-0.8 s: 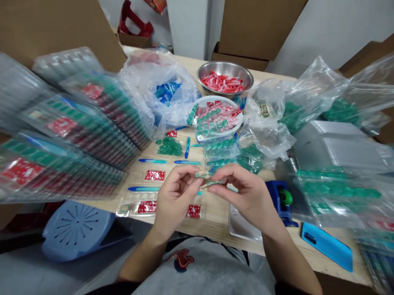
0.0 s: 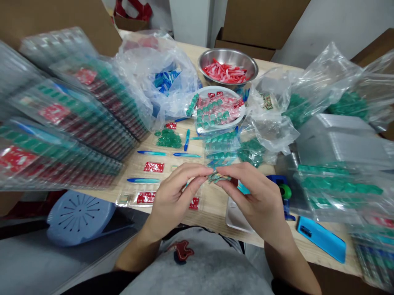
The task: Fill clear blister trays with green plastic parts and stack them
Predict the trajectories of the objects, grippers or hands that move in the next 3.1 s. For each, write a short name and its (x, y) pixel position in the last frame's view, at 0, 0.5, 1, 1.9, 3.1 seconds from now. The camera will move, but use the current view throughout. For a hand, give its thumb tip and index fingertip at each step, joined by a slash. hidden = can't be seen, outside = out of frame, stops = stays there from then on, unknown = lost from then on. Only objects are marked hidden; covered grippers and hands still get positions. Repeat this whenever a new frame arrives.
small square greenish pieces: (215, 176) (217, 175) (208, 177) (219, 179) (146, 161)
left hand: (203, 178)/(213, 173) (205, 183)/(207, 166) (200, 180)/(196, 160) (197, 182)/(203, 173) (130, 190)/(129, 186)
right hand: (219, 181)/(213, 172) (219, 180)/(209, 166) (230, 175)/(227, 166) (208, 188)/(210, 173) (134, 163)/(132, 164)

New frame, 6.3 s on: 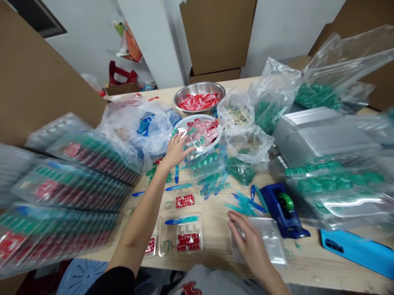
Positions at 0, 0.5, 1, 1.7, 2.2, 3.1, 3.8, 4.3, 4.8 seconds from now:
clear blister lid with green parts: (198, 138) (195, 137) (214, 233) (179, 227) (180, 233) stops
clear blister lid with green parts: hidden hidden (192, 150) (192, 150) (192, 150) (177, 170) (119, 239) (129, 237) (126, 238)
left hand: (196, 148)/(190, 136) (184, 152)/(192, 141) (203, 271)/(174, 233) (161, 245)/(159, 231) (163, 180)/(166, 177) (156, 177)/(157, 168) (96, 261)/(92, 254) (118, 252)/(112, 248) (152, 175)/(157, 170)
right hand: (233, 223)/(227, 216) (219, 202)/(213, 196) (201, 221)/(197, 213) (194, 220)/(194, 211) (199, 223)/(193, 214) (189, 195)/(187, 180) (138, 225)/(138, 221) (139, 226)/(136, 222) (149, 230)/(150, 224)

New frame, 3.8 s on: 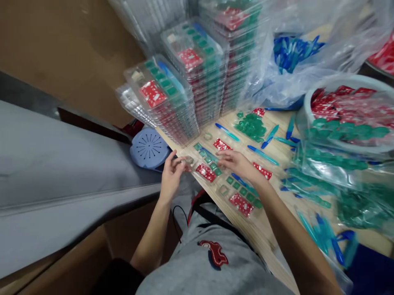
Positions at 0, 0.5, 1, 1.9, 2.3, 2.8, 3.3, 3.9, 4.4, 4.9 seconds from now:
clear blister lid with green parts: (204, 161) (201, 161) (209, 167) stops
clear blister lid with green parts: (348, 139) (348, 139) (348, 139) (339, 139) (325, 162) (226, 140) (225, 140) (220, 144) stops
clear blister lid with green parts: hidden hidden hidden hidden hidden (334, 141) (334, 141) (334, 141) (353, 146) (282, 142)
left hand: (184, 162)/(177, 151) (188, 164)/(184, 156) (289, 137)/(290, 135) (323, 143)/(327, 147) (301, 164)/(296, 171) (207, 140)/(198, 128) (218, 144)/(216, 138) (309, 157)/(313, 150) (336, 151)/(339, 153) (262, 148)/(251, 132)
right hand: (216, 162)/(215, 157) (211, 161)/(208, 155) (229, 178)/(229, 172) (293, 187)/(284, 181) (300, 168)/(289, 154) (239, 145)/(238, 138) (233, 139)/(231, 133) (265, 171)/(260, 165) (294, 187)/(286, 179) (297, 173)/(288, 159)

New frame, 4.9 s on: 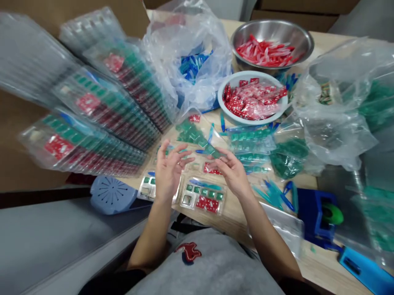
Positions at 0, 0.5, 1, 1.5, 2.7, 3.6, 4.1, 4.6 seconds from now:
blister tray with pen and red packet: (203, 197) (203, 197) (203, 197) (203, 197) (205, 204) (165, 198) (179, 155) (185, 165)
blister tray with pen and red packet: (154, 188) (154, 188) (154, 188) (154, 188) (154, 188) (162, 201) (177, 157) (181, 169)
blister tray with pen and red packet: (168, 157) (168, 157) (168, 157) (168, 157) (168, 157) (168, 157) (179, 159) (185, 169)
blister tray with pen and red packet: (209, 166) (209, 166) (209, 166) (209, 167) (205, 202) (163, 196) (177, 154) (182, 165)
clear blister lid with green parts: (204, 194) (204, 194) (204, 194) (204, 194) (205, 202) (165, 197) (179, 155) (185, 165)
clear blister lid with green parts: (154, 185) (154, 185) (154, 185) (154, 185) (154, 185) (162, 199) (177, 156) (181, 168)
clear blister lid with green parts: (169, 156) (169, 156) (169, 156) (169, 156) (169, 156) (169, 156) (180, 158) (186, 168)
clear blister lid with green parts: (197, 139) (206, 162) (209, 161) (209, 164) (205, 198) (163, 193) (178, 151) (182, 162)
left hand: (177, 152)/(169, 141) (188, 162)/(187, 158) (193, 161)/(190, 152) (195, 163)/(193, 155) (190, 198)/(186, 181) (144, 187)/(144, 177) (162, 147)/(159, 142) (169, 161)/(172, 163)
right hand: (215, 159)/(213, 149) (221, 172)/(224, 163) (215, 183)/(218, 170) (221, 183)/(219, 175) (222, 203)/(222, 210) (179, 198)/(180, 203) (184, 152)/(186, 162) (193, 161)/(192, 168)

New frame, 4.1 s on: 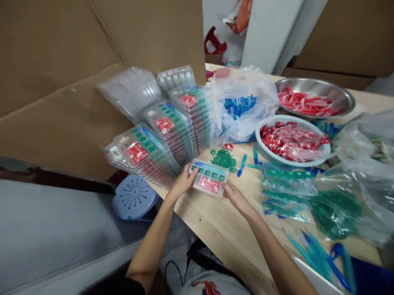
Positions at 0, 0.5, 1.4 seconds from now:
blister tray with pen and red packet: (209, 179) (214, 191) (217, 205)
blister tray with pen and red packet: (209, 181) (214, 193) (217, 208)
blister tray with pen and red packet: (209, 183) (214, 195) (217, 210)
blister tray with pen and red packet: (209, 178) (214, 190) (216, 203)
clear blister lid with green parts: (209, 179) (214, 190) (217, 204)
clear blister lid with green parts: (209, 180) (214, 192) (217, 206)
clear blister lid with green parts: (209, 182) (214, 194) (217, 209)
clear blister lid with green parts: (209, 175) (213, 187) (217, 201)
left hand: (196, 168)/(193, 163) (202, 183)/(202, 185) (201, 205)/(207, 205)
right hand: (218, 179)/(216, 188) (226, 189)/(221, 196) (230, 211)/(231, 200)

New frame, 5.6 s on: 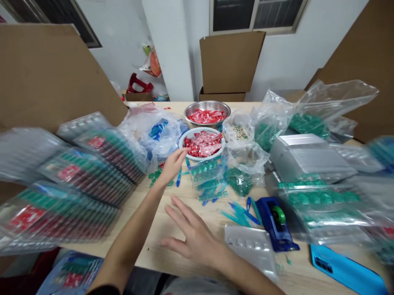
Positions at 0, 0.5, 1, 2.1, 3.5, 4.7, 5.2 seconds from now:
empty clear blister lid: (206, 142) (208, 142) (207, 170) (150, 215) (147, 213) (147, 213) hidden
stack of empty clear blister trays: (28, 153) (28, 153) (28, 153) (28, 153) (28, 153) outside (163, 201)
left hand: (190, 153)/(189, 151) (203, 146)/(201, 142) (186, 162)/(190, 161) outside outside outside (135, 215)/(138, 223)
right hand: (161, 248)/(162, 209) (222, 213)/(215, 211) (228, 191)/(227, 179) (162, 214)/(169, 223) (168, 227)/(171, 231) (131, 217)/(134, 212) unknown

